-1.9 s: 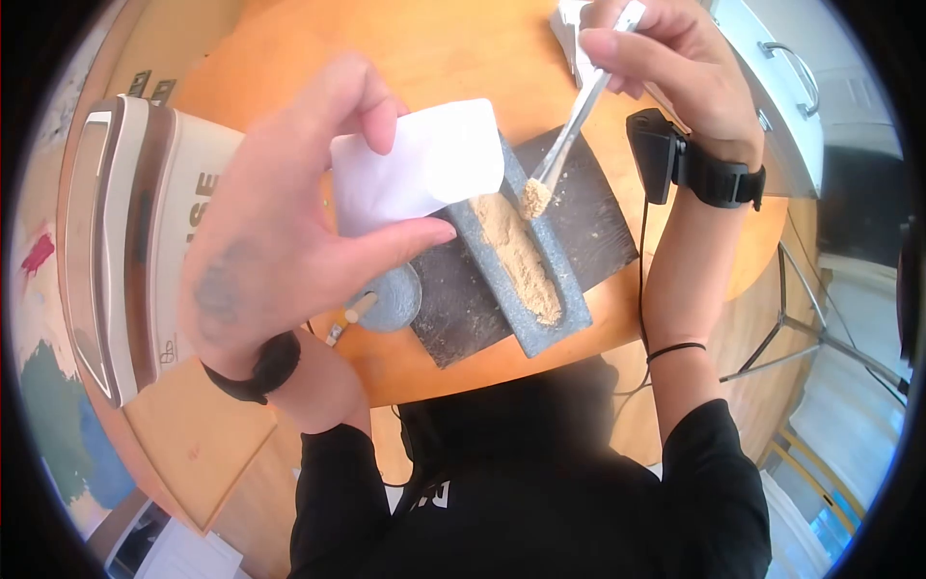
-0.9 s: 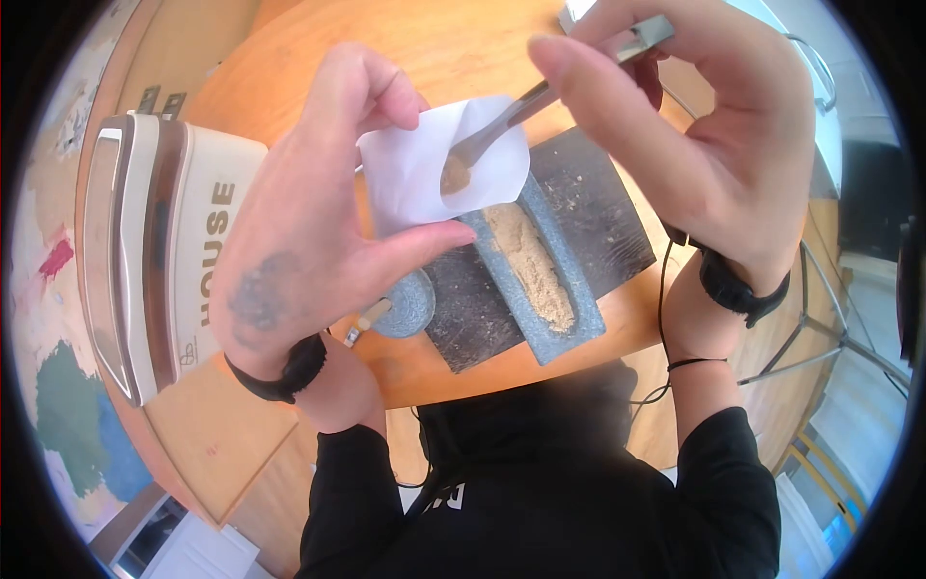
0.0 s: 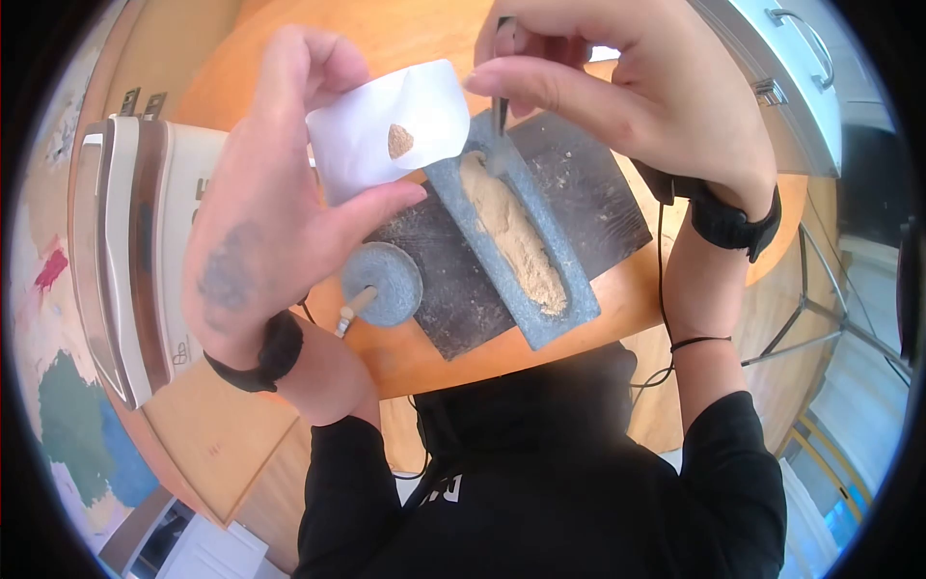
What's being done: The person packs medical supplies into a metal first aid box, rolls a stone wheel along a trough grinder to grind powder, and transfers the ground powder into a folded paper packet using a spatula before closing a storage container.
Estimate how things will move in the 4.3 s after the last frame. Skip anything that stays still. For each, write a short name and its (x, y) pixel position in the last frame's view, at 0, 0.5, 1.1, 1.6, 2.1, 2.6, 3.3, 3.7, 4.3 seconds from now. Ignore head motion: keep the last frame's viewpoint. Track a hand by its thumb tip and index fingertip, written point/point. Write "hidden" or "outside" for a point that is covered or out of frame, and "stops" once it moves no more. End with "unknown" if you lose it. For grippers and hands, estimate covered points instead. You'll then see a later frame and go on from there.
folded white paper packet: (388, 130) (393, 126) (390, 125) (398, 131) (395, 131) (398, 132) (403, 135) (411, 136) (415, 135)
metal spatula: (501, 98) (494, 127) (530, 153) (568, 103) (563, 104) (526, 120) (513, 126) (543, 80) (499, 42)
left hand: (406, 193)/(362, 76) (399, 182)/(379, 50) (399, 191)/(384, 85) (402, 196)/(391, 99) (402, 197)/(388, 95) (404, 196)/(388, 99) (405, 192)/(390, 99) stops
right hand: (497, 87)/(536, 84) (496, 99)/(522, 99) (525, 105)/(592, 129) (597, 18)/(624, 73) (573, 17)/(601, 68) (532, 66)/(581, 99) (517, 72)/(561, 99) (570, 2)/(596, 49) outside/(578, 13)

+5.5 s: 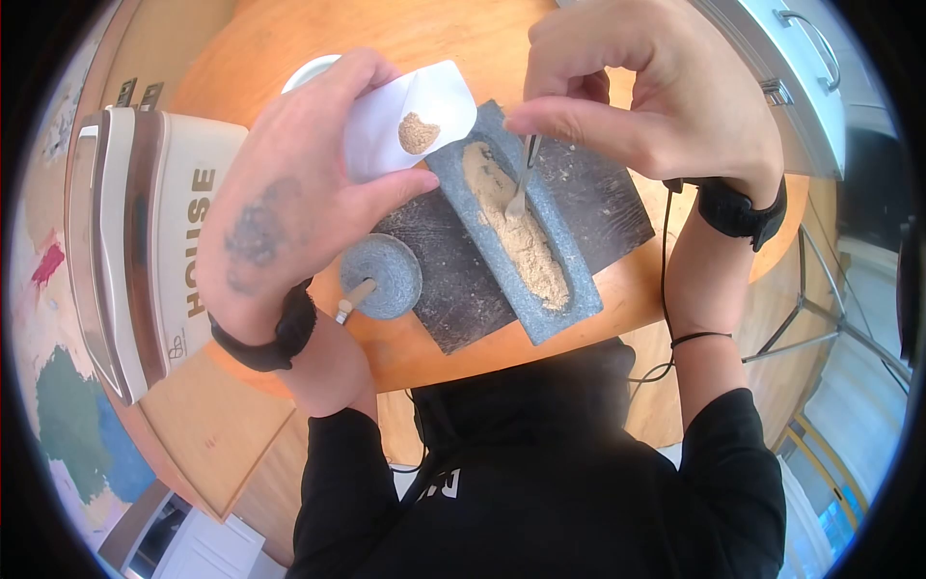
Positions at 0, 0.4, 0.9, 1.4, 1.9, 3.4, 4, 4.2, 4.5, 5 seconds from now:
folded white paper packet: (408, 120) (410, 120) (408, 121) (408, 120) (402, 119) (388, 115) (382, 114) (382, 113) (379, 112) (373, 109)
metal spatula: (528, 156) (535, 165) (525, 165) (551, 142) (534, 108) (501, 100) (489, 94) (488, 87) (492, 89) (456, 101)
left hand: (404, 178)/(394, 97) (406, 180)/(396, 99) (404, 181)/(392, 97) (406, 181)/(394, 97) (407, 183)/(389, 95) (396, 178)/(378, 90) (392, 175)/(371, 89) (389, 175)/(370, 91) (389, 172)/(367, 93) (384, 170)/(360, 92)
right hand: (540, 122)/(561, 117) (554, 136)/(584, 129) (526, 137)/(552, 133) (548, 101)/(585, 108) (540, 63)/(579, 81) (524, 71)/(532, 71) (510, 60)/(524, 60) (516, 46)/(540, 55) (518, 46)/(540, 52) (467, 35)/(471, 42)

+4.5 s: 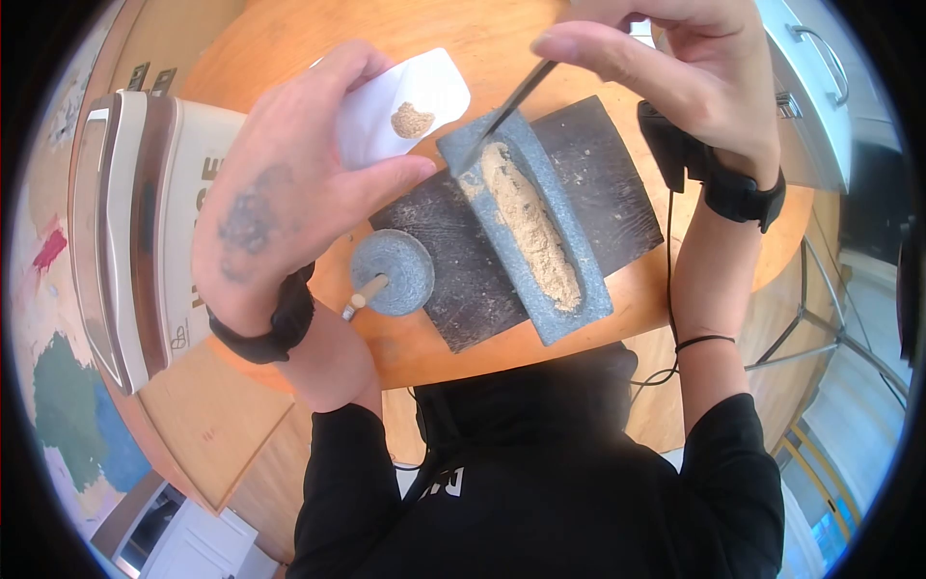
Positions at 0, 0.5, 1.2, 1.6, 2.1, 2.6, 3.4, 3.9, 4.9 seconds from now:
folded white paper packet: (402, 109) (396, 105) (386, 108) (383, 110) (406, 130) (418, 137) (459, 156) (474, 159) (409, 265)
metal spatula: (521, 93) (478, 102) (515, 124) (496, 97) (543, 131) (566, 176) (621, 92) (585, 157) (626, 336)
left hand: (410, 169)/(390, 89) (405, 166)/(383, 87) (395, 167)/(374, 89) (393, 171)/(361, 86) (424, 195)/(380, 103) (430, 195)/(382, 104) (451, 217)/(431, 123) (465, 223)/(451, 124) (450, 269)/(391, 203)
right hand: (549, 53)/(569, 60) (491, 38)/(494, 45) (529, 54)/(533, 66) (533, 58)/(540, 69) (579, 96)/(594, 86) (559, 124)/(605, 137) (709, 51)/(696, 91) (652, 112)/(670, 132) (635, 362)/(651, 351)

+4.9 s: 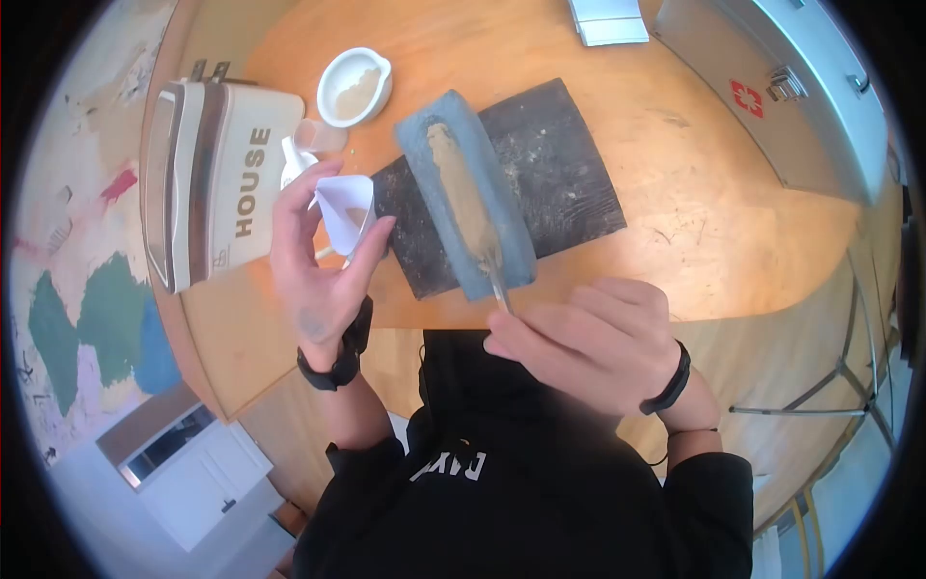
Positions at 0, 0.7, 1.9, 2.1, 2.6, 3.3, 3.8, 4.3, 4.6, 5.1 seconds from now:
folded white paper packet: (346, 211) (357, 232) (388, 192) (386, 193) (397, 205) (413, 221) (397, 207) (396, 201) stops
metal spatula: (501, 294) (481, 318) (482, 229) (480, 229) (451, 269) (424, 278) (506, 275) (485, 303) (475, 238) (488, 236)
left hand: (385, 219)/(332, 169) (387, 254)/(330, 205) (412, 220)/(353, 146) (411, 222)/(352, 149) (416, 230)/(357, 156) (435, 256)/(369, 158) (417, 246)/(357, 156) (417, 237)/(357, 156) stops
right hand: (519, 326)/(516, 312) (499, 335)/(503, 339) (518, 265)/(513, 268) (516, 267)/(513, 268) (497, 305)/(493, 311) (450, 287)/(446, 284) (546, 306)/(553, 312) (514, 328)/(504, 327) (502, 275)/(496, 273) (533, 268)/(525, 268)

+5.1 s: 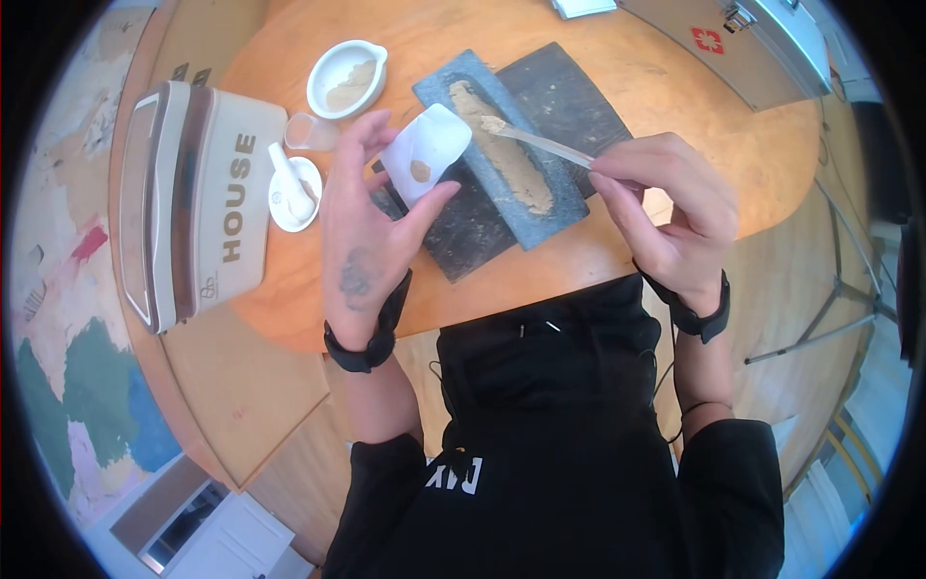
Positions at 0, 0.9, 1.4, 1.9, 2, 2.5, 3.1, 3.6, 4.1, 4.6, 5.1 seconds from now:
folded white paper packet: (425, 153) (465, 190) (421, 177) (425, 179) (424, 181) (421, 184) (445, 189) (440, 170) (434, 174) (423, 178) (427, 171)
metal spatula: (554, 148) (560, 207) (575, 101) (463, 46) (464, 54) (459, 69) (535, 102) (530, 74) (473, 150) (577, 198) (555, 189)
left hand: (450, 187)/(389, 114) (488, 229)/(447, 138) (465, 220)/(399, 139) (463, 227)/(390, 138) (460, 230)/(387, 141) (453, 228)/(382, 146) (475, 228)/(411, 148) (476, 207)/(404, 137) (474, 212)/(413, 146) (459, 211)/(406, 155) (463, 204)/(409, 147)
right hand: (603, 174)/(602, 167) (604, 214)/(603, 205) (634, 104)/(629, 85) (479, 15)/(485, 17) (471, 19)/(477, 23) (461, 25)/(468, 28) (552, 51)/(573, 71) (587, 13)/(589, 47) (544, 118)/(522, 118) (621, 200)/(639, 228) (581, 205)/(601, 227)

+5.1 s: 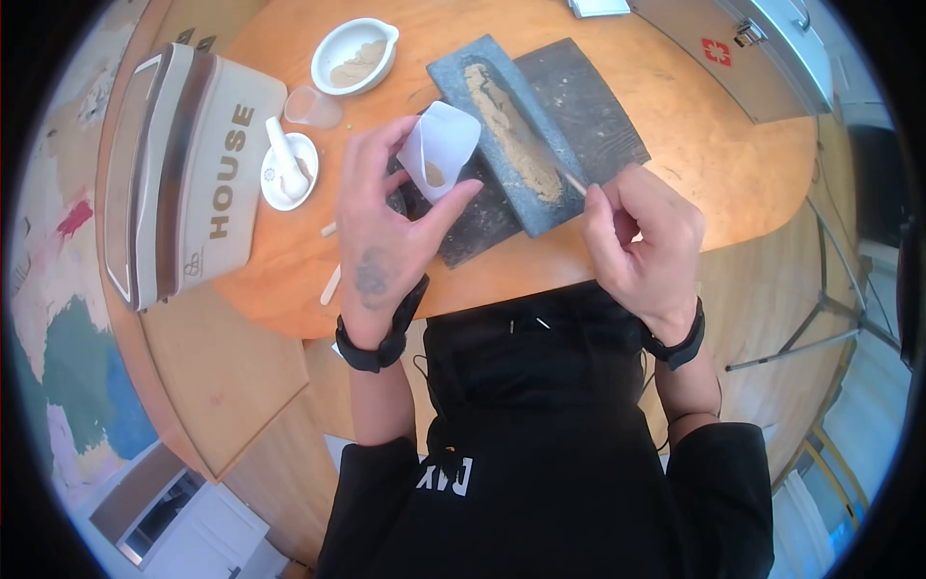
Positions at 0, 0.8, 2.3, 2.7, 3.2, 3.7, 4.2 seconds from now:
folded white paper packet: (438, 149) (444, 152) (467, 167) (478, 187) (481, 192) (453, 176) (450, 174)
metal spatula: (570, 177) (560, 217) (536, 226) (520, 213) (550, 196) (623, 211) (580, 183)
left hand: (472, 187)/(422, 123) (477, 188)/(425, 122) (486, 201)/(444, 133) (500, 230)/(457, 153) (489, 240)/(458, 146) (469, 221)/(428, 141) (466, 214)/(424, 141)
right hand: (595, 195)/(613, 217) (580, 247)/(594, 260) (589, 254)/(605, 295) (563, 224)/(590, 249) (596, 190)/(621, 206) (671, 220)/(687, 248) (615, 211)/(630, 237)

